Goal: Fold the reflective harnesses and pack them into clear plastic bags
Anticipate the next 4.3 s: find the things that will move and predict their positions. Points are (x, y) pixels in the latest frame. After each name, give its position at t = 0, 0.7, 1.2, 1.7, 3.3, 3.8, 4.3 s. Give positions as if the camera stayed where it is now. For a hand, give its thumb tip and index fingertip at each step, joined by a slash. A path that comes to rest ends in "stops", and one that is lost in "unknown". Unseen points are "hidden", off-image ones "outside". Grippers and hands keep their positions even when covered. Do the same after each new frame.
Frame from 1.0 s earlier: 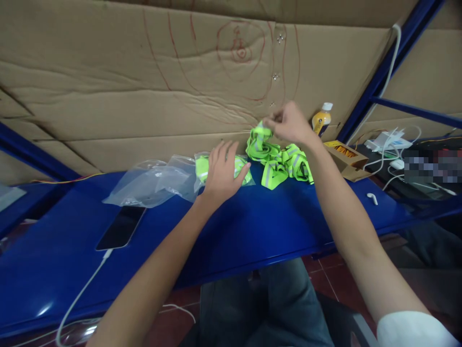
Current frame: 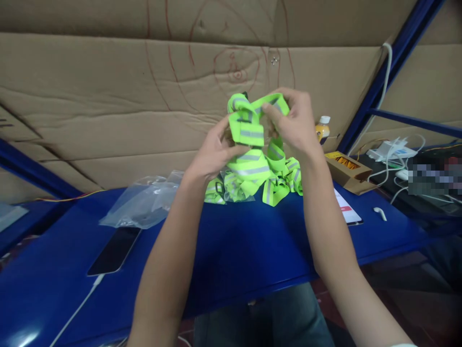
neon green reflective harness: (250, 140) (254, 168) (252, 146) (264, 120) (235, 161) (233, 161) (232, 172)
left hand: (260, 148)/(249, 121) (270, 155)/(271, 138) (245, 143)/(239, 124) (250, 125)/(236, 135) unknown
right hand: (257, 101)/(258, 107) (250, 155)/(269, 151) (253, 99)/(273, 124) (291, 64)/(289, 104) (361, 99)/(367, 107) (386, 112)/(389, 112) (274, 108)/(276, 110)

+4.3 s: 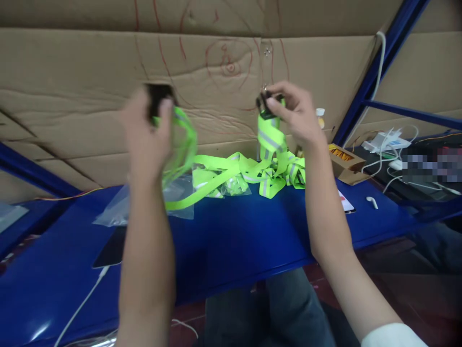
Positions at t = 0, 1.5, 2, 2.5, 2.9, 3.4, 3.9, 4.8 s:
neon green reflective harness: (227, 166) (237, 164) (236, 153) (232, 151) (236, 155) (228, 150) stops
left hand: (195, 109)/(192, 100) (230, 138)/(237, 110) (227, 121)/(228, 138) (230, 141)/(220, 125) (218, 120)/(222, 143) (226, 143)/(214, 129) (208, 107)/(224, 133) (233, 122)/(231, 138)
right hand: (265, 101)/(268, 103) (226, 128)/(232, 124) (239, 125)/(232, 122) (239, 144)/(236, 136) (231, 139)/(234, 136) (229, 141)/(221, 124) (235, 135)/(227, 138) (229, 160)/(229, 150)

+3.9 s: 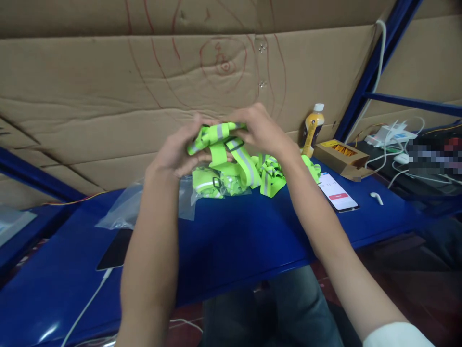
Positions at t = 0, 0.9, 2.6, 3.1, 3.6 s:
neon green reflective harness: (225, 145) (225, 148) (214, 152) (212, 147) (222, 144)
left hand: (201, 106)/(220, 133) (227, 121)/(227, 138) (225, 149)/(217, 134) (209, 128)/(210, 142) (235, 159)/(222, 112)
right hand: (231, 134)/(224, 138) (226, 160)/(227, 150) (220, 166)/(205, 133) (222, 141)/(208, 130) (227, 161)/(216, 128)

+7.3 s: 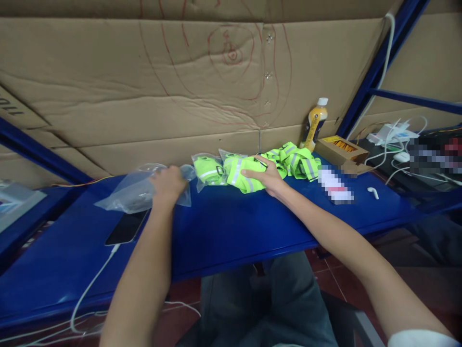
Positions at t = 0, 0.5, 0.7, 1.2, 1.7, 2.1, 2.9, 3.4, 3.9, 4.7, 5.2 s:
neon green reflective harness: (245, 173) (260, 164) (259, 166) (265, 171) (262, 177) (260, 179) (259, 185) (257, 193) (257, 171) (251, 174) (249, 177)
clear plastic zip bag: (180, 185) (222, 171) (233, 179) (228, 169) (226, 169) (226, 170) (225, 176) (216, 186) (223, 181) (212, 178) (215, 182)
left hand: (184, 180)/(175, 174) (230, 172)/(228, 146) (253, 190)/(238, 148) (234, 186)/(229, 142) (235, 185)/(233, 145) (235, 185)/(235, 147) (241, 187)/(238, 152) (245, 193)/(242, 164) (248, 190)/(243, 161) (249, 184)/(239, 150) (248, 187)/(240, 166)
right hand: (240, 174)/(247, 161) (252, 161)/(258, 150) (247, 165)/(254, 153) (266, 168)/(259, 152) (261, 177)/(255, 161) (257, 180)/(252, 164) (252, 190)/(247, 175) (255, 199)/(246, 184) (254, 172)/(256, 156) (238, 173)/(247, 160) (239, 174)/(247, 165)

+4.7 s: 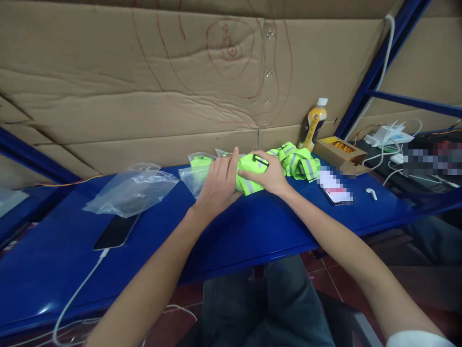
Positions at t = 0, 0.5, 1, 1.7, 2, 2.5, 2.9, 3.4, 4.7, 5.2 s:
neon green reflective harness: (250, 173) (248, 176) (242, 178) (240, 185) (239, 188) (235, 174) (234, 181) (235, 184) (228, 187) (228, 182)
clear plastic zip bag: (209, 178) (212, 182) (213, 183) (218, 186) (221, 187) (206, 181) (206, 184) (209, 186) (212, 188) (226, 185)
left hand: (247, 184)/(237, 148) (247, 187)/(238, 165) (241, 191)/(235, 167) (242, 198)/(240, 170) (241, 201)/(242, 173) (238, 184)/(235, 161) (237, 185)/(236, 159) (235, 189)/(237, 157) (229, 194)/(226, 178) (242, 185)/(230, 165)
right hand: (237, 173)/(246, 160) (237, 173)/(246, 164) (241, 191)/(238, 164) (235, 193)/(238, 179) (234, 194)/(239, 179) (238, 176)/(237, 170) (241, 181)/(236, 185) (235, 183)/(233, 182) (228, 192)/(230, 195) (236, 171)/(239, 182)

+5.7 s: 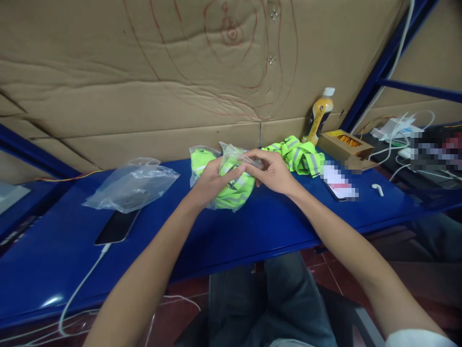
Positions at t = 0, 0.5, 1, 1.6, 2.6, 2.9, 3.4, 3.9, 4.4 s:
neon green reflective harness: (234, 187) (233, 181) (229, 178) (233, 175) (235, 176) (236, 178) (236, 177) (242, 169) (204, 159)
clear plastic zip bag: (233, 183) (231, 176) (229, 173) (231, 170) (235, 174) (235, 175) (235, 174) (241, 165) (201, 157)
left hand: (247, 167)/(247, 165) (228, 154)/(231, 152) (210, 147)/(219, 162) (212, 147)/(218, 153) (226, 153)/(226, 155) (229, 155)/(228, 157) (231, 155)/(231, 156) (248, 178)/(239, 158) (207, 149)/(188, 138)
right hand: (239, 167)/(241, 168) (241, 159)/(245, 151) (241, 146)/(241, 149) (249, 147)/(250, 150) (238, 156)/(242, 156) (234, 159)/(239, 158) (235, 156)/(240, 157) (247, 147)/(250, 145) (244, 154)/(244, 153)

